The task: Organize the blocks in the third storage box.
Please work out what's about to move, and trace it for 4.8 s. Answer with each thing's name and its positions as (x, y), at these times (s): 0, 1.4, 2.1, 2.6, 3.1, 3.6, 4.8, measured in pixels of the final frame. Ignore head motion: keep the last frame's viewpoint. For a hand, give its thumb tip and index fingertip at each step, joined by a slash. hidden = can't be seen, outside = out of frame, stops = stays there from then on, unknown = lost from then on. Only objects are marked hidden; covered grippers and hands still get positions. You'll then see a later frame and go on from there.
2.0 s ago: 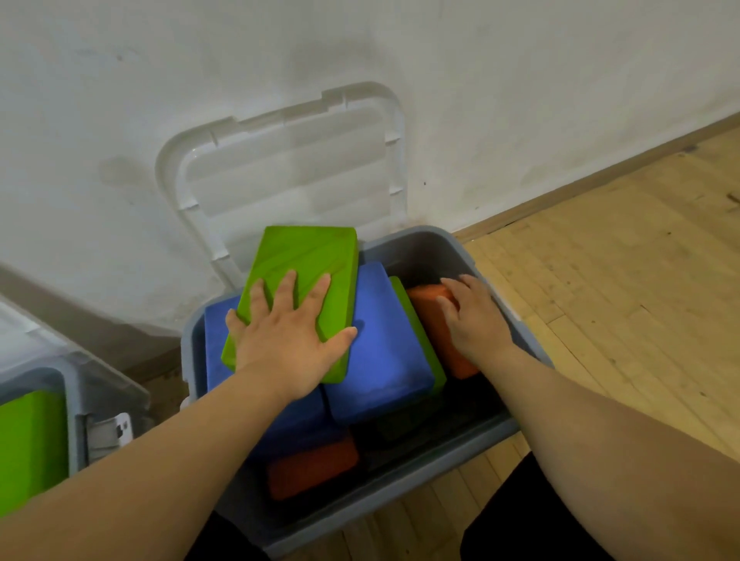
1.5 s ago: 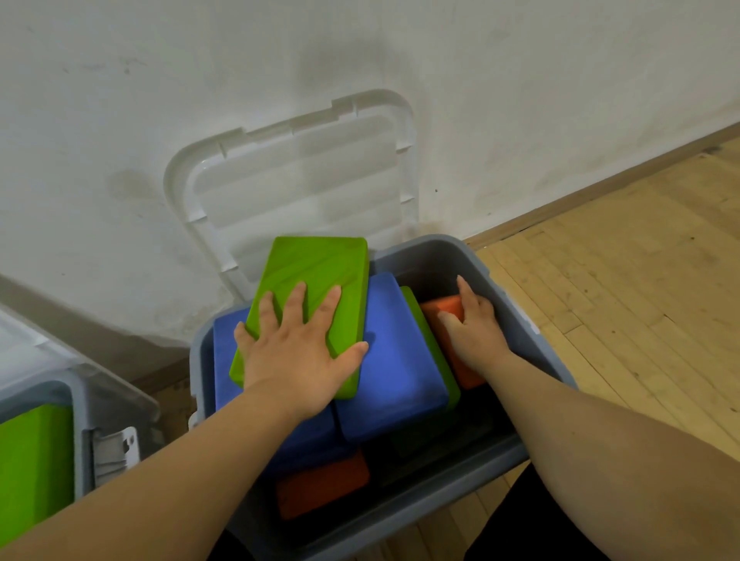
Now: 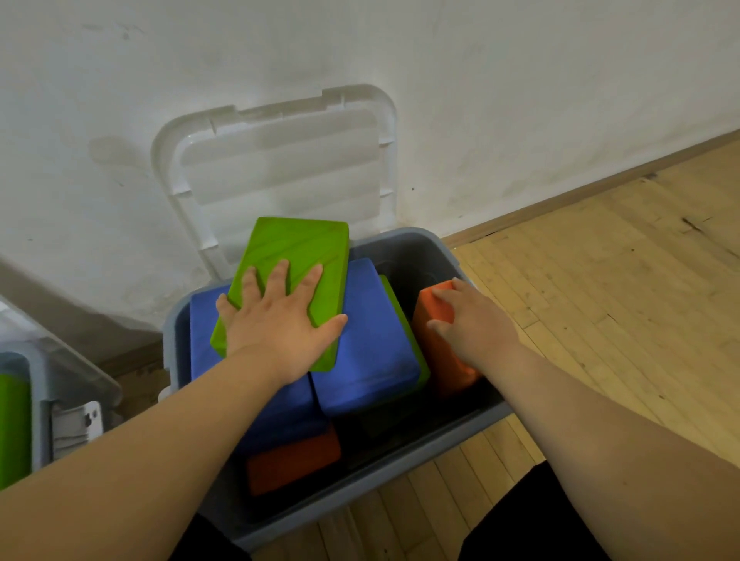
green foam block: (291, 281) (292, 286) (422, 252) (428, 268) (442, 264) (438, 255) (404, 260)
orange foam block: (444, 338) (450, 366) stops
left hand: (344, 313)/(315, 259) (329, 308)/(314, 267) (361, 358)/(342, 304) (362, 359)/(345, 314) (363, 358)/(345, 313) (362, 355)/(344, 311) (347, 344)/(332, 303)
right hand: (430, 320)/(436, 285) (394, 328)/(397, 286) (440, 279)/(483, 215) (438, 321)/(475, 236) (455, 267)/(478, 231) (442, 274)/(455, 221) (408, 277)/(411, 253)

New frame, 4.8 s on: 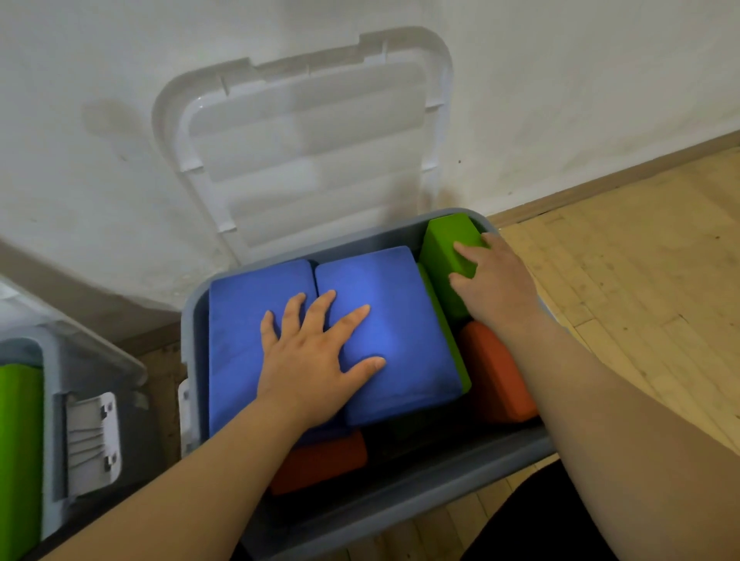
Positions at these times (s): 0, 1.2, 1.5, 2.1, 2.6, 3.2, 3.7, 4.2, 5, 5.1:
green foam block: (451, 257) (460, 286) (460, 286) (460, 286) (460, 286) (451, 294) (454, 287) (437, 286) (437, 316) (437, 316)
blue foam block: (387, 332) (387, 332) (386, 326) (237, 350) (188, 418) stops
green foam block: (447, 335) (447, 335) (447, 335) (447, 335) (401, 336) (394, 352) stops
left hand: (378, 356)/(361, 302) (356, 347)/(336, 308) (359, 352)/(342, 305) (298, 337)/(262, 283) (311, 335)/(273, 280) (311, 336)/(275, 284) (313, 333)/(276, 284) (313, 330)/(278, 280) (320, 329)/(285, 272) (318, 327)/(284, 273)
right hand: (451, 273)/(456, 243) (419, 333)/(431, 284) (418, 318)/(428, 266) (344, 349)/(324, 310) (396, 376)/(437, 317) (438, 317)/(447, 279) (460, 300)/(465, 258) (441, 291)/(453, 251) (425, 323)/(442, 276) (404, 370)/(438, 321)

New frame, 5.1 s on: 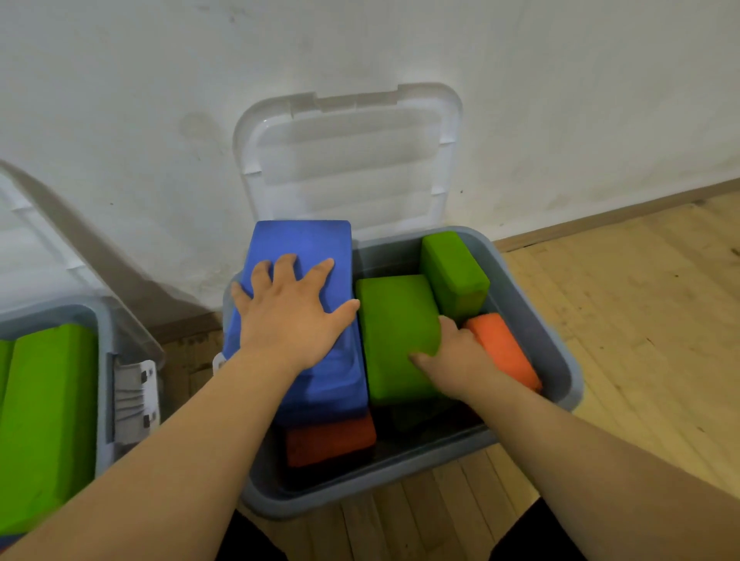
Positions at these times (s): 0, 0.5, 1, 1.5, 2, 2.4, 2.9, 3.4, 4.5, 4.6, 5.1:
green foam block: (401, 337) (401, 325) (426, 204) (315, 200) (280, 226) (282, 224) (285, 225) (289, 225) (272, 227) stops
orange foam block: (401, 372) (401, 372) (401, 372) (401, 372) (402, 343) (398, 334) (425, 317) (421, 312) (374, 288) stops
green foam block: (419, 414) (419, 414) (419, 414) (419, 414) (419, 414) (419, 414) (419, 414) (419, 414) (407, 380) stops
left hand: (355, 298)/(325, 257) (347, 295)/(321, 256) (382, 269)/(338, 213) (324, 247)/(272, 192) (328, 254)/(314, 226) (325, 252)/(308, 225) (328, 253)/(311, 225) (333, 252)/(316, 225) (325, 254)/(307, 228) stops
right hand: (415, 354)/(444, 316) (412, 326)/(444, 290) (465, 237)/(504, 188) (371, 245)/(376, 198) (400, 342)/(419, 316) (403, 366)/(433, 319) (416, 303)/(450, 258) (416, 314)/(418, 251) (427, 390)/(430, 353) (424, 395)/(433, 350) (410, 400)/(437, 361)

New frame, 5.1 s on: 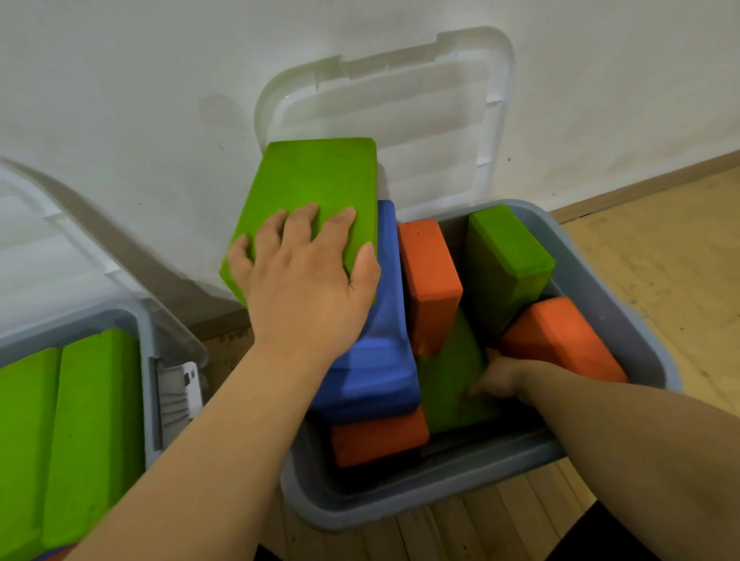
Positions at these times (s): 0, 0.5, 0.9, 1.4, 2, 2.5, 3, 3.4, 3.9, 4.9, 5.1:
green foam block: (308, 214) (304, 212) (305, 211) (298, 218) (296, 225) (297, 225) (300, 228) (302, 228) (303, 229) (295, 233) (291, 234)
orange foam block: (429, 283) (429, 283) (429, 283) (429, 283) (429, 283) (429, 283) (429, 283) (429, 283) (429, 283) (427, 318) (426, 309)
green foam block: (454, 376) (454, 373) (454, 371) (466, 369) (487, 336) (480, 347) (484, 326) (482, 322) (507, 361) (506, 377) (506, 377)
left hand: (364, 245)/(343, 212) (356, 244)/(337, 213) (355, 242)/(336, 213) (348, 242)/(331, 214) (347, 255)/(329, 221) (348, 252)/(331, 220) (353, 254)/(333, 221) (356, 255)/(335, 221) (356, 254)/(336, 220) (346, 262)/(327, 223) (344, 261)/(324, 224)
right hand: (463, 397)/(489, 352) (463, 396)/(475, 341) (468, 401)/(476, 342) (469, 362)/(491, 314) (472, 318)/(498, 282) (471, 369)/(482, 297) (487, 331)/(496, 289) (483, 345)/(494, 283) (495, 350)/(493, 280) (415, 330)/(432, 292) (427, 314)/(438, 273)

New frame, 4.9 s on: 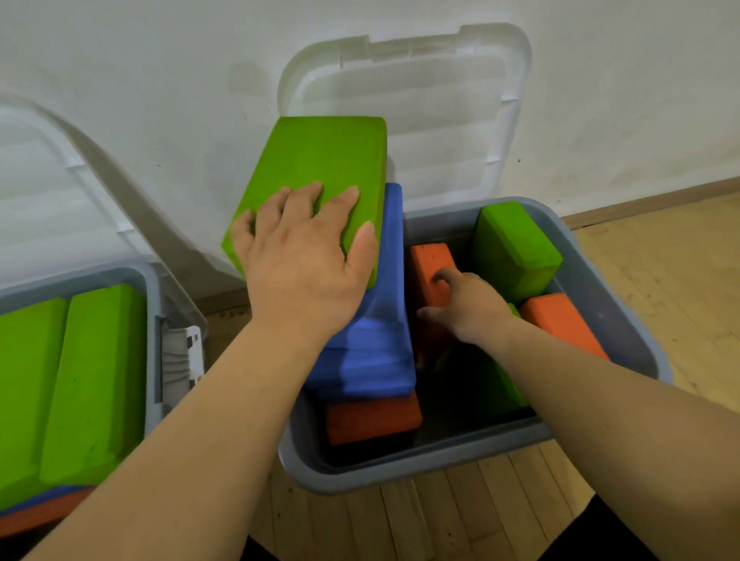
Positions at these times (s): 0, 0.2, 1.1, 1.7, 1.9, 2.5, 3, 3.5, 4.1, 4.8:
green foam block: (516, 250) (516, 250) (517, 228) (504, 234) (512, 235) (518, 233) (529, 227) stops
green foam block: (316, 193) (310, 194) (307, 190) (318, 188) (319, 189) (331, 182) (329, 186) (367, 171) (476, 279) (471, 250)
orange foam block: (432, 295) (431, 287) (452, 281) (477, 258) stops
left hand: (364, 223)/(346, 190) (361, 222)/(343, 190) (357, 223)/(340, 190) (370, 223)/(347, 191) (371, 226)/(347, 192) (374, 219)/(351, 191) (372, 226)/(346, 195) (390, 234)/(341, 173) (383, 265)/(354, 224) (388, 256)/(357, 218)
right hand: (418, 311)/(436, 278) (431, 296)/(443, 259) (456, 266)/(474, 232) (500, 273)/(506, 251) (506, 273)/(519, 245) (505, 272)/(519, 250) (482, 282)/(493, 263) (431, 196)/(404, 190) (501, 280)/(502, 231) (498, 236)/(515, 195)

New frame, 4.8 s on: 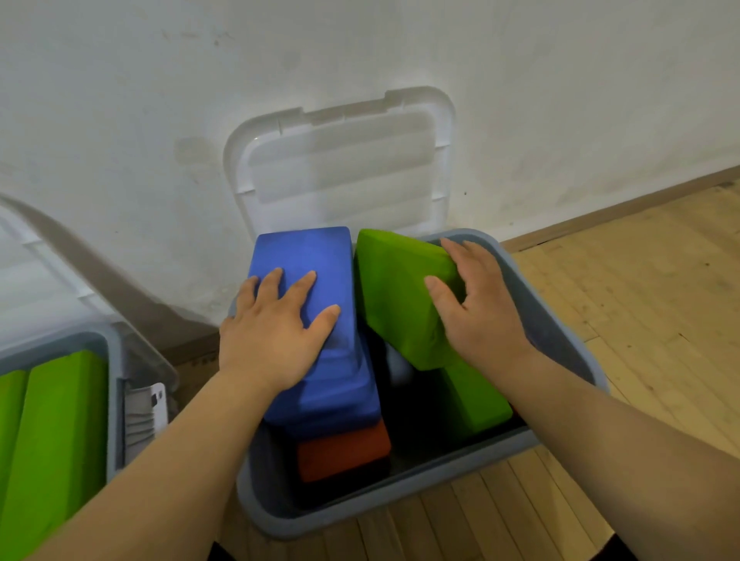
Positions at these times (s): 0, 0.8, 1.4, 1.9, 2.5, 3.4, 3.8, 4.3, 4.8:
blue foam block: (304, 301) (304, 301) (304, 301) (304, 301) (304, 309) (402, 303) (406, 280) (401, 282) (402, 286)
green foam block: (405, 296) (447, 359) (436, 348) (416, 404) (422, 400) stops
left hand: (333, 305)/(306, 268) (335, 313)/(308, 272) (333, 309)/(305, 271) (329, 312)/(302, 272) (325, 314)/(298, 280) (348, 346)/(323, 305) stops
right hand: (430, 280)/(444, 240) (453, 284)/(440, 243) (412, 279)/(414, 251) (383, 376)/(387, 341) (351, 396)/(349, 302) (420, 330)/(403, 257) (418, 267)/(446, 214) (406, 284)/(416, 210) (397, 273)/(402, 208)

